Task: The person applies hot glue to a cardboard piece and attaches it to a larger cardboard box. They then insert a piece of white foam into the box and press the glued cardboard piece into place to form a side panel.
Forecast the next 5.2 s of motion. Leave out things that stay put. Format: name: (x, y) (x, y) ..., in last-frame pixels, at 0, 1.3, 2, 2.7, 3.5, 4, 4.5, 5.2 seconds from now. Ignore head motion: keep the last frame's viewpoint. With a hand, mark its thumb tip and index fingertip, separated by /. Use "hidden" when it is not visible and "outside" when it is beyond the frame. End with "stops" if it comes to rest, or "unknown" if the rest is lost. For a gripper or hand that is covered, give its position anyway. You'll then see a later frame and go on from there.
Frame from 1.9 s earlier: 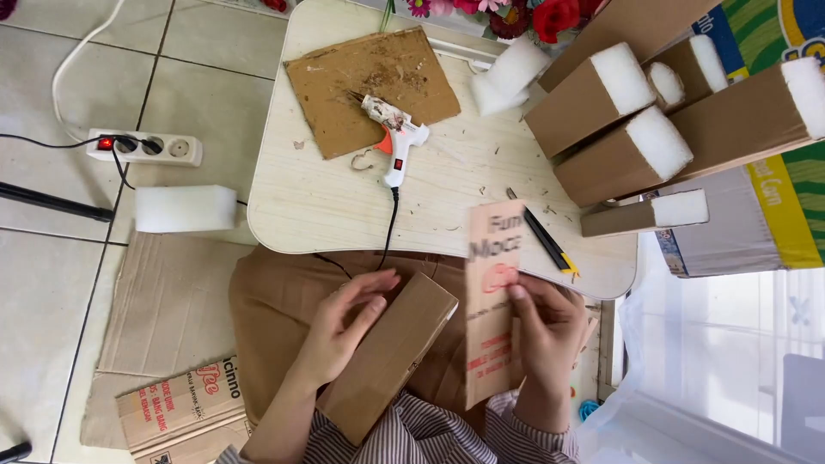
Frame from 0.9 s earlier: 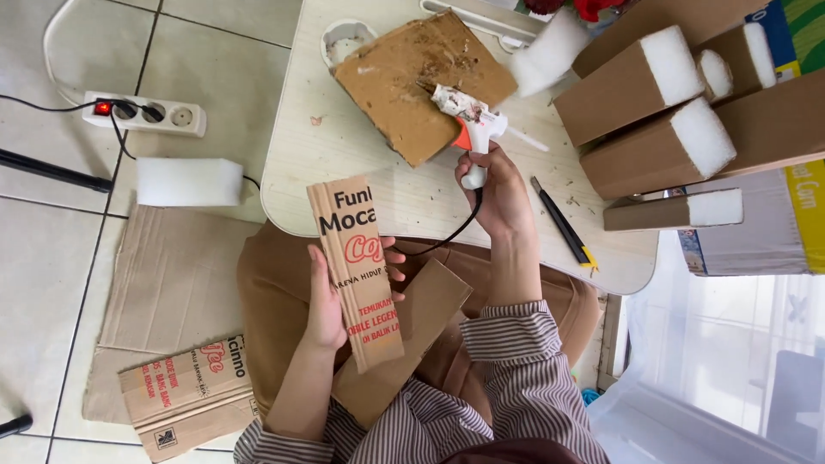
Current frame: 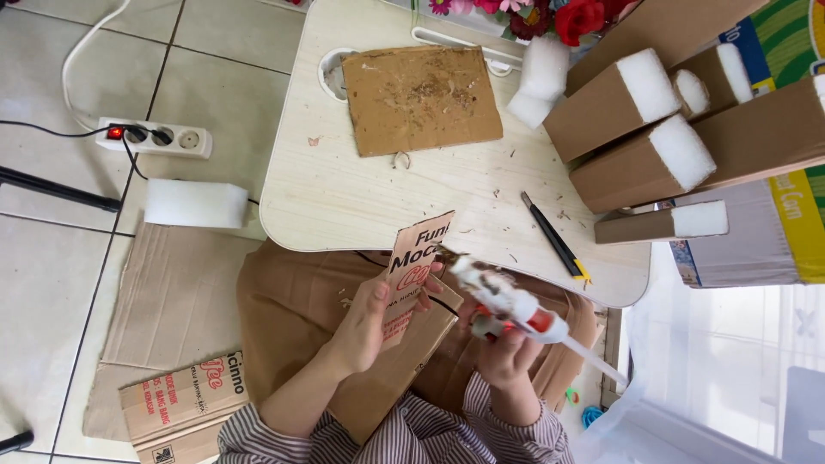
printed cardboard strip: (410, 277) (427, 275) (426, 276) (430, 278) stops
white hot glue gun: (507, 303) (511, 297) (530, 303) (530, 300) (530, 318) (503, 313) (524, 310) (535, 302)
left hand: (380, 274)/(438, 276) (400, 274)/(453, 285) (398, 266)/(455, 278) (405, 272)/(460, 283) (407, 272)/(462, 279) (411, 270)/(457, 299) (411, 275)/(460, 287) (407, 269)/(463, 289)
right hand: (520, 335)/(470, 282) (500, 326)/(488, 308) (528, 336)/(501, 308) (517, 319)/(504, 317) (506, 347)/(518, 314) (490, 348)/(488, 314) (509, 336)/(503, 314) (517, 318)/(500, 331)

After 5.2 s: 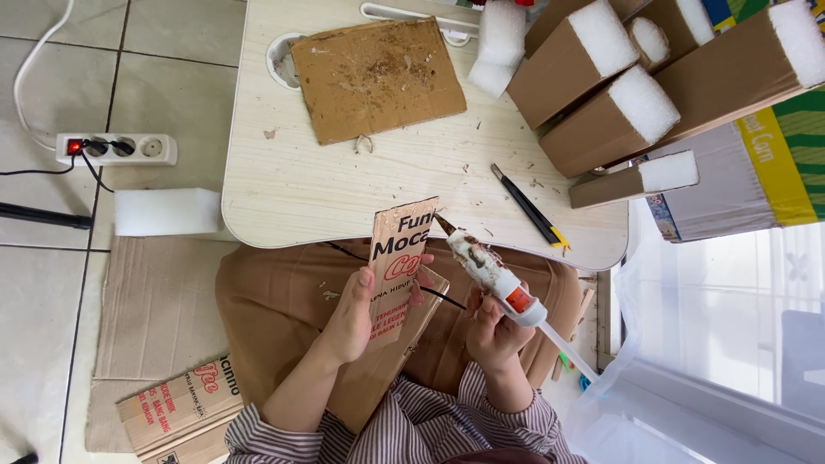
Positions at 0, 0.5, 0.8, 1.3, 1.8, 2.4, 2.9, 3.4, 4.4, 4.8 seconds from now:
printed cardboard strip: (397, 271) (370, 250) (365, 243) (388, 250) (392, 251) (390, 250) (391, 248) (389, 245) (387, 238) (380, 232)
white hot glue gun: (498, 278) (570, 261) (555, 252) (489, 229) (487, 231) (487, 243) (486, 252) (483, 262) (479, 283) (475, 289)
left hand: (368, 261)/(431, 274) (330, 221)/(394, 215) (350, 234)/(371, 222) (383, 254)/(380, 231) (384, 255)/(386, 237) (384, 257)/(384, 237) (383, 256)/(383, 236) (381, 253)/(380, 234) (379, 248)/(376, 226) (372, 243)/(369, 221)
right hand: (486, 297)/(474, 311) (593, 290)/(542, 256) (568, 278)/(533, 252) (484, 244)/(469, 252) (479, 250)/(471, 258) (471, 265)/(475, 272) (474, 268)/(472, 279) (470, 280)/(476, 286) (466, 301)/(471, 303) (462, 307)/(468, 306)

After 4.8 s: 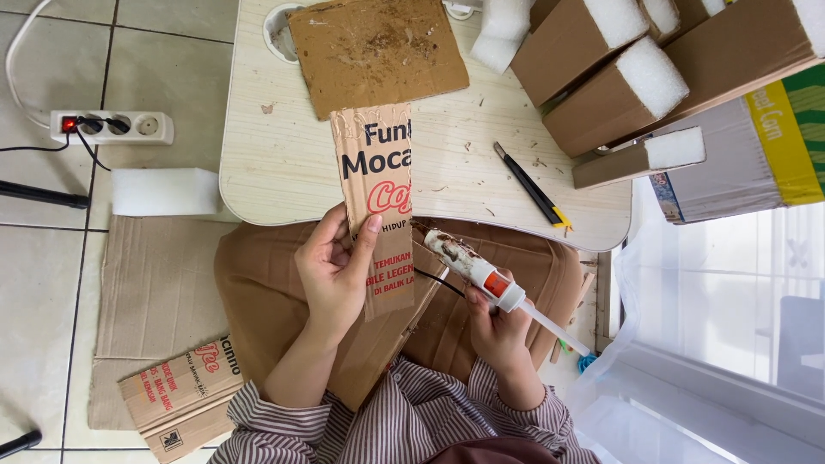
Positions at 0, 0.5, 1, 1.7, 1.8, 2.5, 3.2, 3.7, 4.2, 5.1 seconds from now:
printed cardboard strip: (382, 211) (375, 205) (368, 195) (358, 186) (357, 185) (345, 176) (333, 170) (324, 166) (373, 172) (388, 170)
white hot glue gun: (477, 271) (475, 279) (474, 282) (469, 290) (469, 291) (465, 297) (464, 304) (468, 305) (573, 262) (419, 168)
left hand: (373, 222)/(370, 200) (368, 217)/(362, 194) (366, 209)/(357, 184) (356, 200)/(345, 176) (355, 200)/(343, 178) (342, 193)/(328, 171) (335, 192)/(320, 171) (327, 187)/(315, 171) (363, 189)/(352, 153) (362, 189)/(374, 155)
right hand: (464, 289)/(470, 288) (463, 294)/(470, 295) (460, 300)/(467, 295) (461, 306)/(464, 309) (460, 306)/(465, 310) (460, 314)/(462, 314) (461, 325)/(462, 309) (468, 325)/(468, 312) (579, 281)/(552, 262) (410, 189)/(395, 204)

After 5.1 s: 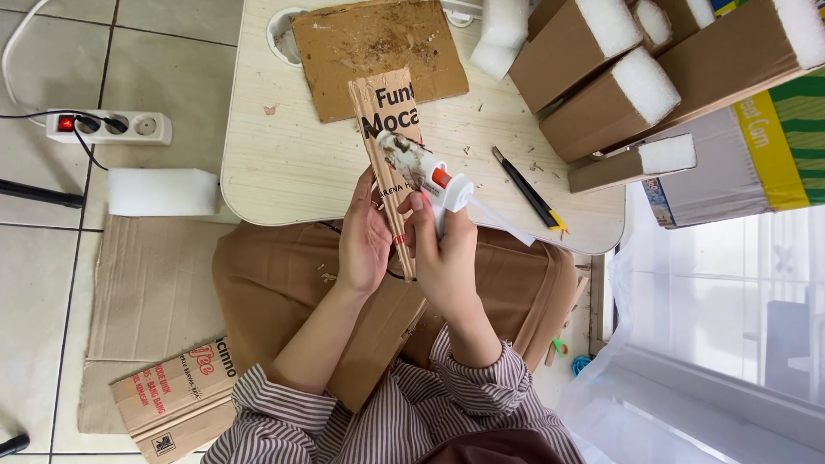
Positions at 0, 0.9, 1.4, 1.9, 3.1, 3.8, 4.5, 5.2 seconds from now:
printed cardboard strip: (393, 174) (375, 172) (384, 172) (384, 167) (382, 166) (376, 164) (366, 160) (360, 155)
white hot glue gun: (427, 171) (481, 193) (419, 148) (419, 134) (419, 140) (416, 159) (413, 180) (412, 200)
left hand: (368, 192)/(379, 159) (338, 173)/(368, 142) (358, 180)/(396, 176) (357, 176)/(398, 174) (354, 179)/(367, 150) (352, 166)/(378, 148) (346, 162)/(363, 144) (338, 168)/(362, 143)
right hand: (418, 192)/(403, 206) (476, 211)/(440, 215) (414, 170)/(396, 186) (413, 156)/(397, 175) (410, 166)/(406, 179) (409, 182)/(406, 200) (411, 202)/(408, 221) (413, 224)/(411, 241)

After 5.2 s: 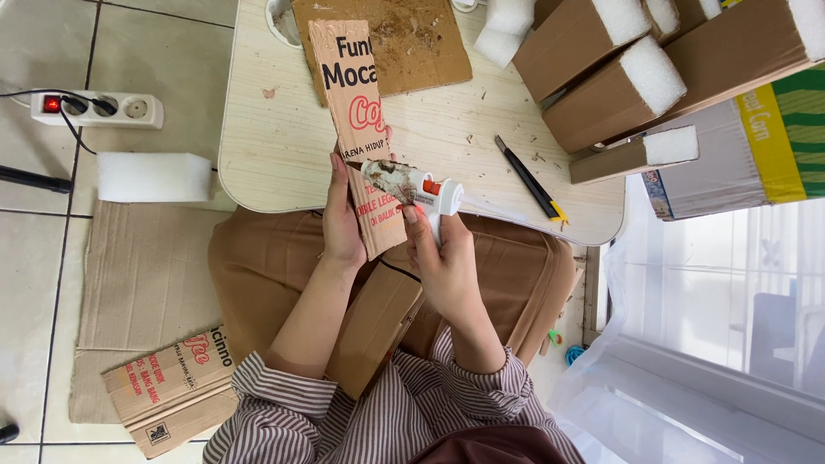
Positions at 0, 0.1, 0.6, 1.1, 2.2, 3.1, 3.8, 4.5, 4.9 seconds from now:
printed cardboard strip: (360, 140) (358, 139) (354, 137) (351, 137) (335, 130) (335, 130) (330, 126) (322, 124) (317, 125)
white hot glue gun: (414, 187) (414, 191) (409, 206) (411, 215) (414, 244) (414, 246) (415, 253) (418, 262) (465, 245)
left hand: (338, 154)/(361, 127) (341, 150)/(359, 122) (330, 144)/(333, 121) (313, 162)/(353, 129) (287, 154)/(316, 122) (291, 156)/(319, 131) (292, 152)/(299, 127) (272, 149)/(304, 111) (269, 154)/(297, 124)
right hand: (414, 211)/(413, 229) (415, 214)/(413, 232) (410, 231)/(407, 247) (413, 239)/(410, 254) (411, 265)/(411, 288) (416, 266)/(405, 292) (418, 274)/(413, 302) (420, 280)/(420, 314) (456, 263)/(456, 300)

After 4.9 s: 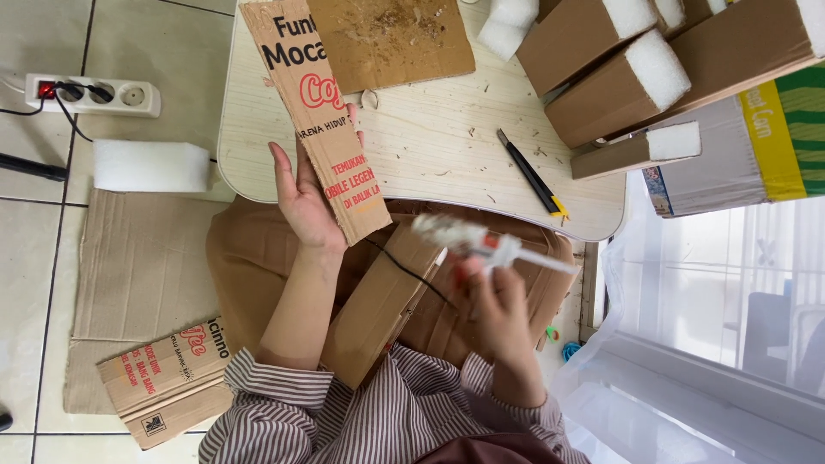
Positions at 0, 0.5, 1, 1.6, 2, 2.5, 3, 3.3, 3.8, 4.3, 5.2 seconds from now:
printed cardboard strip: (321, 120) (294, 133) (320, 156) (423, 216) (420, 193) (598, 188) (673, 227) (741, 192) (565, 180) (541, 167) (507, 220)
white hot glue gun: (469, 242) (459, 58) (409, 45) (433, 56) stops
open-sided cardboard box with foam end: (382, 304) (382, 304) (382, 304) (382, 304) (382, 304) (417, 301) (409, 309) (425, 210) (417, 200) (413, 246) (442, 246)
left hand: (272, 149)/(300, 119) (269, 148)/(273, 108) (289, 162)/(296, 122) (396, 217)/(411, 177) (400, 211)/(419, 166) (410, 261)/(410, 220) (424, 269)/(418, 258) (376, 173)/(405, 177) (365, 195)/(379, 173) (348, 193)/(381, 173) (384, 186)/(385, 132)
right hand: (460, 260)/(459, 297) (463, 63)/(447, 69) (430, 53)/(446, 58) (480, 262)/(445, 270) (464, 328)/(458, 284) (571, 316)/(593, 301) (640, 337)/(657, 324) (651, 314)/(638, 328) (574, 304)/(585, 307) (577, 283)/(587, 280) (530, 313)/(542, 323)

